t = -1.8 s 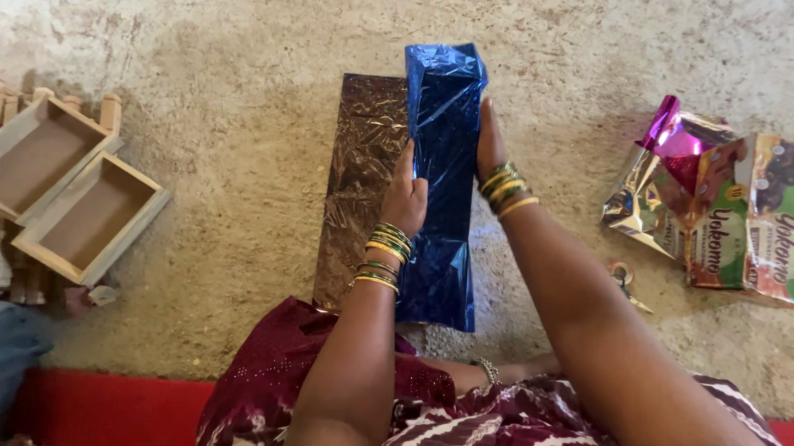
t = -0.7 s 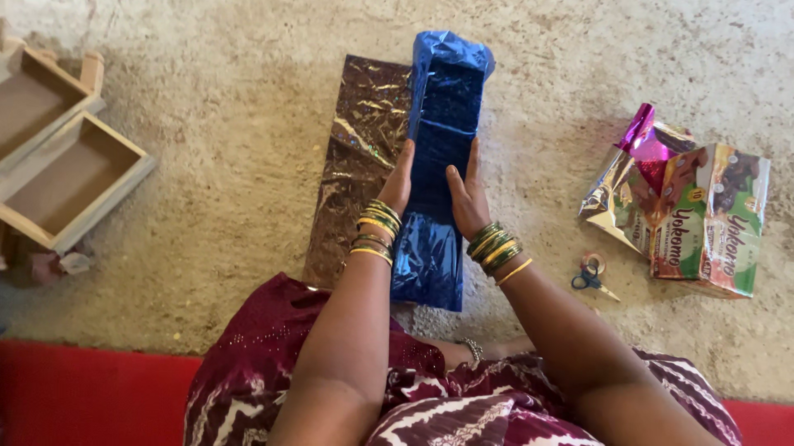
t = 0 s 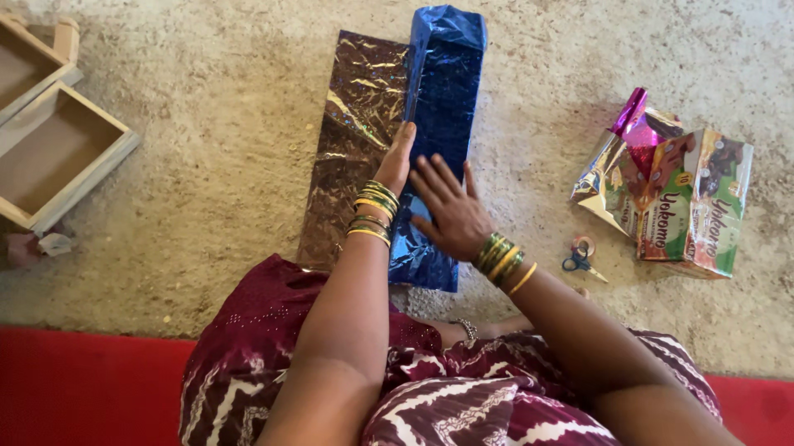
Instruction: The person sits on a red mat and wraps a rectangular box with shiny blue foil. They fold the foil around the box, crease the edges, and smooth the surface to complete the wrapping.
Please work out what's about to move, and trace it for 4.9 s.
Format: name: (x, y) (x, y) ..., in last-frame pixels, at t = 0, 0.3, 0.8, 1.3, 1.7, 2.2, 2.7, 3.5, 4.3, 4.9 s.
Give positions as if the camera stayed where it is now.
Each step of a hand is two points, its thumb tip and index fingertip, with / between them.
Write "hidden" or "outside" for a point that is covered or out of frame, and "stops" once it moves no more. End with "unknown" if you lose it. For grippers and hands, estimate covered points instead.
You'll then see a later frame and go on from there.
left hand: (411, 117)/(408, 114) (413, 119)/(409, 116) (412, 121)/(410, 118) (359, 111)/(396, 115) (374, 114)/(407, 115) (380, 114)/(403, 113) (383, 111)/(408, 112) (413, 120)/(408, 120) stops
right hand: (412, 219)/(415, 171) (425, 289)/(411, 260) (436, 218)/(466, 157) (394, 214)/(393, 174) (403, 206)/(407, 184) (404, 205)/(405, 183) (403, 206)/(406, 193) (408, 212)/(398, 198) (436, 269)/(413, 234) (443, 300)/(438, 296)

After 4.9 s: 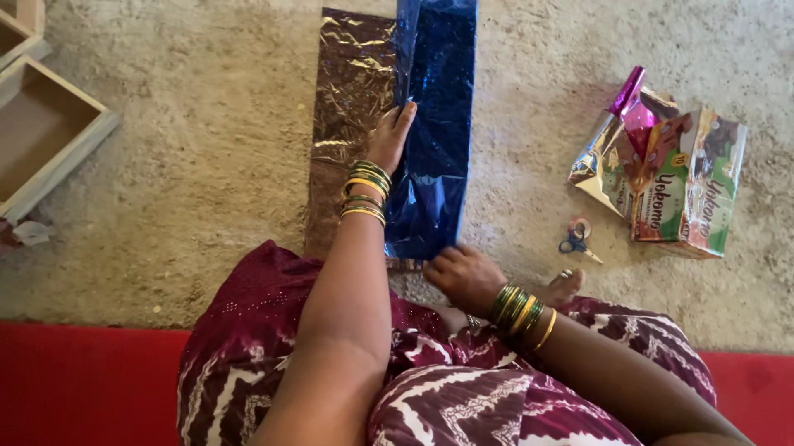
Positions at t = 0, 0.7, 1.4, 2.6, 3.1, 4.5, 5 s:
box wrapped in shiny blue foil: (434, 114) (431, 119) (433, 127) (416, 118) (410, 117) stops
left hand: (413, 103)/(409, 108) (413, 100)/(372, 62) (400, 95)/(400, 87) (388, 102)/(386, 75) (380, 93)/(377, 82) (361, 95)/(372, 107) (360, 96)/(365, 92)
right hand: (441, 284)/(435, 279) (458, 185)/(483, 148) (462, 152)/(467, 127) (429, 150)/(452, 115) (418, 149)/(444, 112) (401, 153)/(433, 110) (395, 153)/(427, 109)

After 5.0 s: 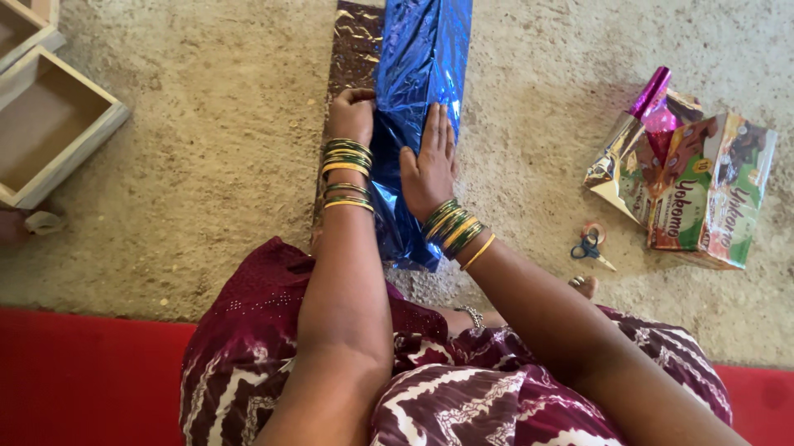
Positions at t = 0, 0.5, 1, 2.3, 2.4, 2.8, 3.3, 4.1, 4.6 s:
box wrapped in shiny blue foil: (416, 114) (413, 105) (410, 107) (390, 117) (392, 115) (392, 115) (392, 115) (408, 123) (448, 133)
left hand: (371, 91)/(376, 87) (418, 102)/(369, 105) (399, 96)/(377, 112) (368, 93)/(351, 86) (366, 84)/(361, 87) (360, 70)/(363, 95) (355, 70)/(359, 90) (393, 75)/(372, 86) (416, 104)/(416, 132)
right hand: (405, 150)/(439, 106) (386, 148)/(424, 100) (372, 149)/(411, 101) (409, 128)/(428, 98) (412, 122)/(420, 99) (417, 119)/(420, 101) (430, 119)/(410, 107) (444, 127)/(441, 110) (498, 148)/(475, 131)

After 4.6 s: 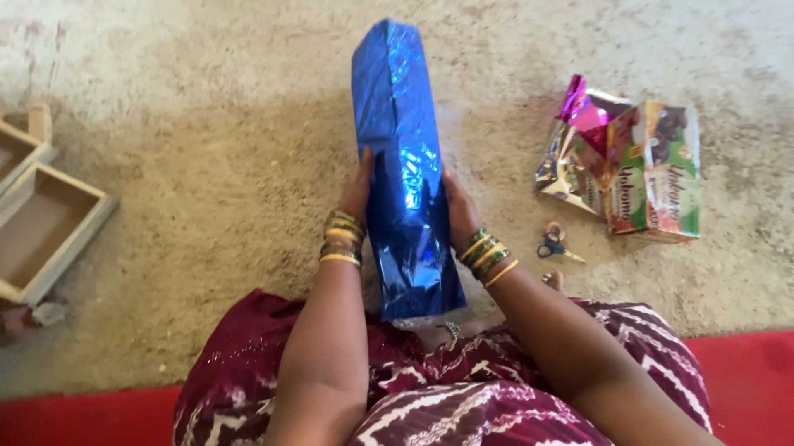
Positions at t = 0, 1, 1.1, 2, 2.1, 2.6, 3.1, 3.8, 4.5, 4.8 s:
box wrapped in shiny blue foil: (403, 167) (423, 189) (422, 185) (428, 175) (430, 175) (438, 163) (442, 156) (450, 161) stops
left hand: (368, 148)/(378, 171) (374, 184)/(417, 182) (374, 181)/(417, 180) (379, 170)/(428, 172) (379, 169)/(427, 175) (403, 172)/(421, 164) (430, 192)/(419, 162) (395, 171)/(447, 173) stops
right hand: (447, 172)/(427, 161) (468, 181)/(428, 184) (468, 178)/(430, 183) (474, 157)/(439, 161) (476, 158)/(442, 160) (486, 155)/(455, 148) (483, 153)/(454, 164) (485, 155)/(455, 157) (471, 164)/(450, 161) (458, 177)/(448, 164)

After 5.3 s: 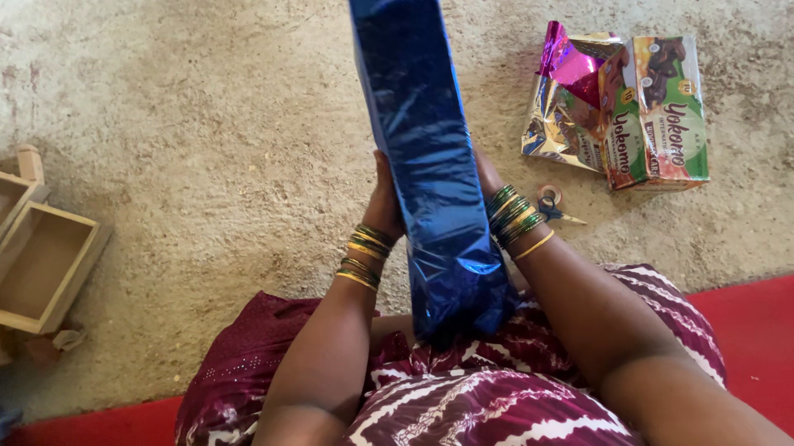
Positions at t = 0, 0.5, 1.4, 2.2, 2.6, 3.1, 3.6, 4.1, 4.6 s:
box wrapped in shiny blue foil: (427, 142) (266, 123) (261, 131) (233, 124) (249, 105) (299, 101) (413, 126) (425, 138) (417, 125)
left hand: (373, 157)/(426, 154) (241, 162)/(272, 121) (235, 173)/(268, 146) (235, 162)/(275, 155) (274, 144)/(311, 161) (271, 133)/(312, 130) (383, 145)/(408, 128) (406, 156)/(434, 150) (366, 136)/(404, 146)
right hand: (448, 137)/(428, 133) (482, 116)/(455, 123) (479, 108)/(475, 116) (413, 175)/(433, 135) (386, 216)/(417, 119) (454, 201)/(451, 156) (467, 145)/(429, 94) (484, 139)/(436, 140) (463, 118)/(433, 124)

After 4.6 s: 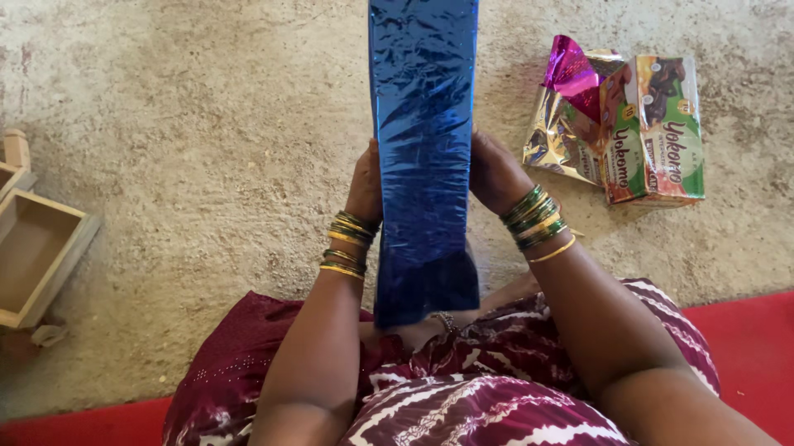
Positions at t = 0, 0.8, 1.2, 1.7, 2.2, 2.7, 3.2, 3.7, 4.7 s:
box wrapped in shiny blue foil: (423, 130) (420, 144) (426, 150) (423, 134) (394, 163) (385, 157) (396, 106) (448, 55) (433, 159)
left hand: (372, 139)/(408, 150) (414, 175)/(429, 160) (412, 182)/(429, 169) (352, 137)/(310, 120) (412, 160)/(317, 152) (407, 155)/(318, 139) (440, 161)/(324, 92) (470, 189)/(331, 41) (446, 201)/(358, 128)
right hand: (470, 126)/(439, 131) (469, 148)/(426, 151) (469, 152)/(436, 152) (432, 156)/(449, 109) (392, 199)/(444, 116) (388, 208)/(439, 115) (428, 142)/(457, 57) (510, 191)/(608, 50) (485, 256)/(492, 136)

